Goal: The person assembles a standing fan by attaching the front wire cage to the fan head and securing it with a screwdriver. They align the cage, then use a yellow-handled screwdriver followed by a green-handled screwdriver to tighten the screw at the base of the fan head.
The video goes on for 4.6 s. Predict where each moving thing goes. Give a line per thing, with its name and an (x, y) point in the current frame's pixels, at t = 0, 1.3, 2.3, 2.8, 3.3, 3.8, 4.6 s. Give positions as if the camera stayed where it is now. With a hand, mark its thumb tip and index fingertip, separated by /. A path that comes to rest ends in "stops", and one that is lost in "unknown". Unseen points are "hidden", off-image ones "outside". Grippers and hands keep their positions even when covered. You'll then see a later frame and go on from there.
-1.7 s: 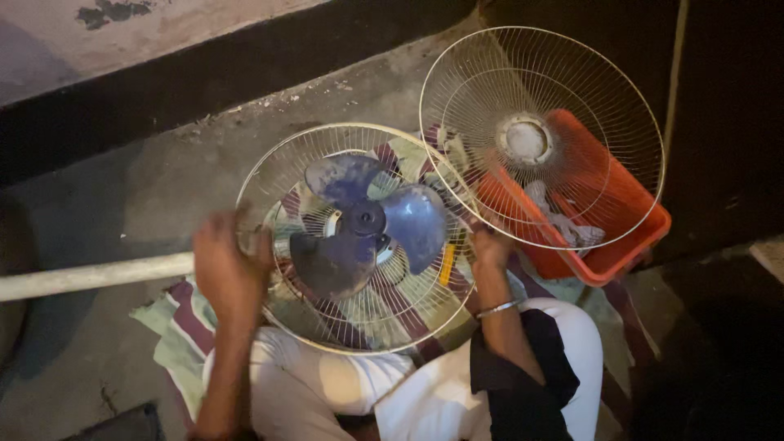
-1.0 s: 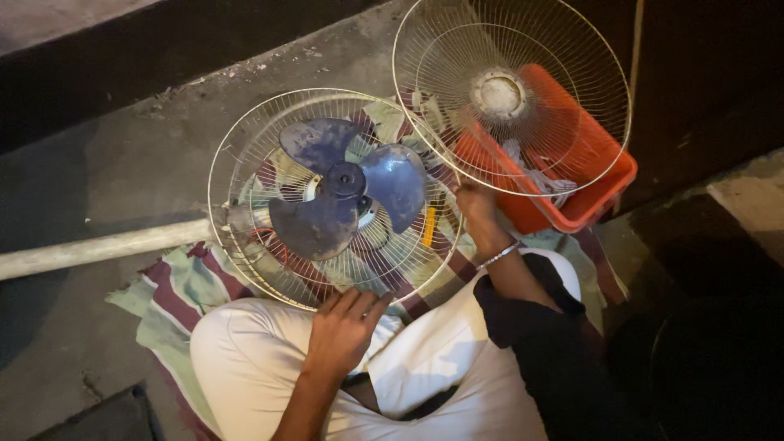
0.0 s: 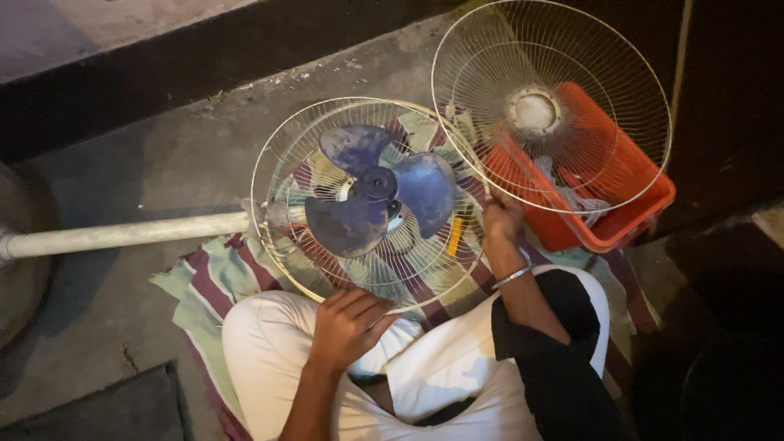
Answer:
left hand: (397, 315)/(389, 306) (253, 222)/(249, 212) (246, 219)/(247, 208) (247, 219)/(248, 203) (235, 224)/(242, 211) (235, 199)/(242, 194) (195, 207)/(246, 193)

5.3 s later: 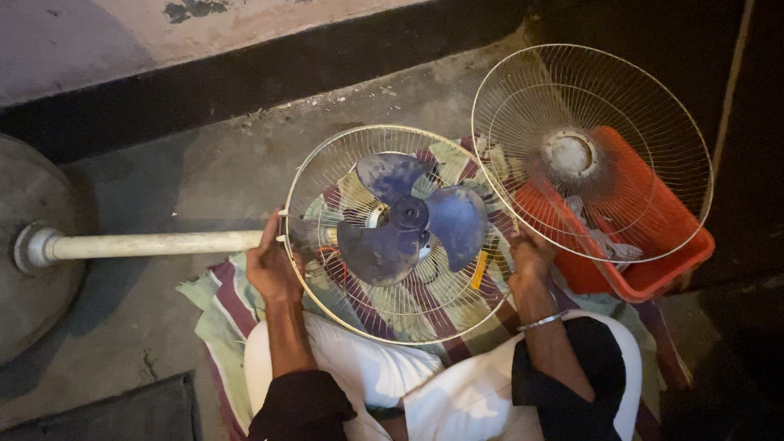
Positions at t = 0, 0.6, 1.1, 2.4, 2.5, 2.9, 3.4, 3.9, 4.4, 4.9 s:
front wire fan cage with white logo cap: (581, 153) (581, 153) (581, 153) (581, 153) (581, 153) (581, 153) (581, 153) (581, 153) (558, 128) (431, 114)
left hand: (261, 242)/(278, 211) (277, 234)/(260, 209) (273, 228)/(265, 205) (273, 213)/(276, 211) (273, 213)/(275, 211) (273, 215)/(277, 216) (271, 214)/(277, 218) (266, 215)/(274, 218) (268, 217)/(277, 215) (267, 222)/(274, 223)
right hand: (512, 239)/(517, 226) (510, 237)/(516, 225) (510, 237)/(512, 224) (509, 234)/(513, 227) (510, 235)/(513, 228) (508, 234)/(512, 225) (487, 232)/(517, 231) (499, 225)/(522, 209) (520, 224)/(531, 233) (610, 214)/(611, 182)

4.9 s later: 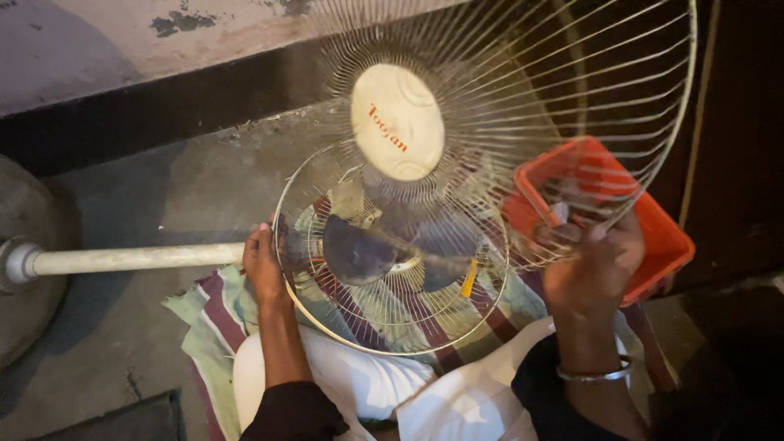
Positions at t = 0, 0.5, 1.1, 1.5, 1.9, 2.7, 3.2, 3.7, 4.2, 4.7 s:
front wire fan cage with white logo cap: (423, 123) (408, 214) (406, 222) (404, 224) (402, 223) (401, 223) (401, 222) (399, 222) (406, 229) (404, 230)
left hand: (261, 230)/(269, 231) (263, 222)/(272, 224) (271, 221)/(268, 221) (271, 223)/(270, 222) (270, 224)/(270, 222) (272, 223)/(269, 223) (271, 222)/(269, 223) (271, 222)/(268, 211) stops
right hand: (596, 219)/(597, 187) (560, 228)/(551, 218) (544, 224)/(537, 215) (523, 220)/(517, 217) (488, 221)/(513, 216) (490, 221)/(505, 214) (491, 219)/(507, 211) (493, 218)/(507, 218) (496, 187)/(479, 197) (492, 188)/(493, 189)

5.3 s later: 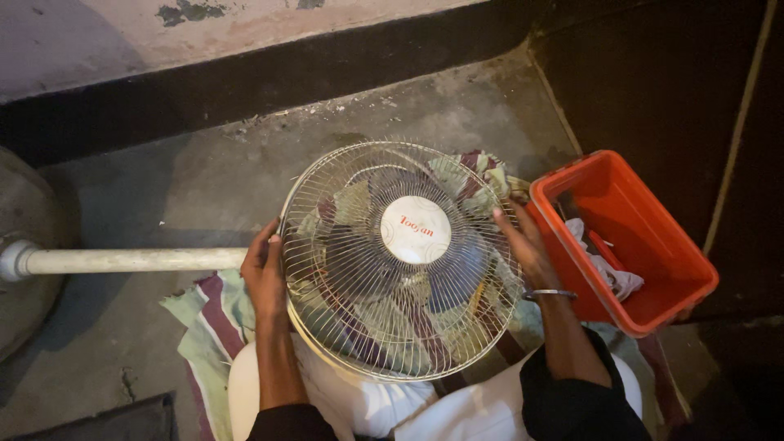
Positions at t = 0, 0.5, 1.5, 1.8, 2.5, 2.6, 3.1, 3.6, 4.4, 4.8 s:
left hand: (276, 237)/(276, 223) (274, 248)/(282, 233) (272, 247)/(273, 232) (272, 250)/(269, 237) (270, 249)/(271, 234) (270, 249)/(270, 235) (272, 249)/(272, 238) (271, 245)/(271, 235) (265, 244)/(274, 234) (242, 245)/(271, 232)
right hand: (496, 210)/(508, 197) (502, 210)/(513, 197) (495, 220)/(508, 219) (491, 215)/(509, 206) (485, 224)/(500, 209) (487, 224)/(506, 210) (488, 217)/(506, 206) (491, 219)/(510, 224) (490, 222)/(505, 220) (491, 220)/(513, 221)

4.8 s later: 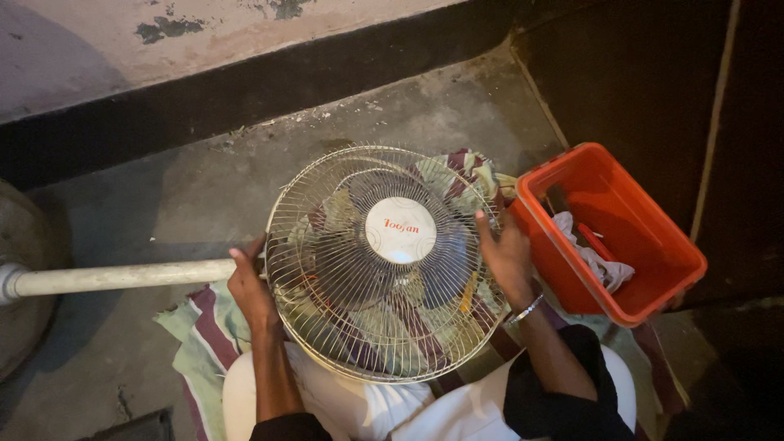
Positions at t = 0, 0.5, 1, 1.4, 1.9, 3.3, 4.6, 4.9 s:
left hand: (232, 252)/(261, 237) (253, 245)/(265, 230) (258, 248)/(259, 231) (264, 245)/(264, 229) (262, 244)/(264, 230) (253, 255)/(252, 243) (263, 253)/(268, 248) (264, 257)/(263, 246)
right hand: (479, 214)/(502, 214) (477, 216)/(499, 213) (480, 218)/(500, 209) (479, 220)/(504, 208) (476, 216)/(491, 216) (509, 213)/(507, 220) (505, 230)/(495, 226) (503, 229)/(492, 226)

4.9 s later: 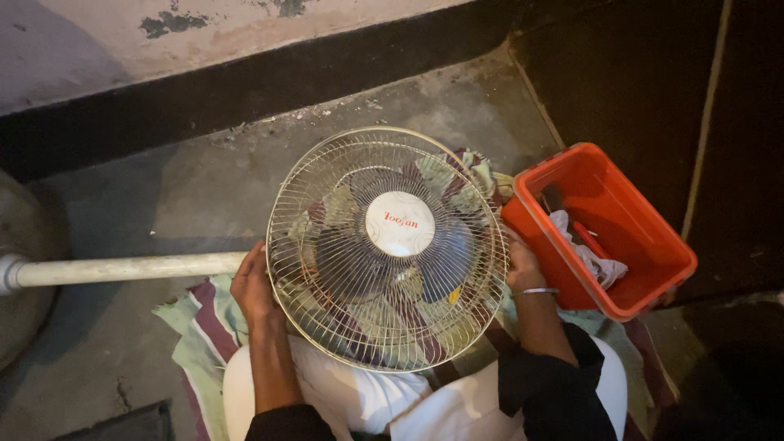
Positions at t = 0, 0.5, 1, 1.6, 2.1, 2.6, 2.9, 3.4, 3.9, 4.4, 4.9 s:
left hand: (264, 250)/(264, 240) (262, 249)/(261, 240) (256, 249)/(252, 240) (260, 248)/(256, 236) (263, 245)/(262, 236) (268, 197)/(270, 197) (294, 159)/(301, 164) (301, 153)/(307, 156) (310, 153)/(297, 161) (312, 157)/(319, 150) (349, 141)/(340, 142)
right hand: (501, 226)/(491, 223) (508, 216)/(495, 221) (505, 217)/(495, 219) (507, 223)/(502, 220) (509, 226)/(502, 224) (510, 204)/(501, 201) (507, 210)/(503, 204) (498, 213)/(492, 213) (499, 214)/(490, 216) (498, 211)/(488, 213) (491, 213)/(478, 218)

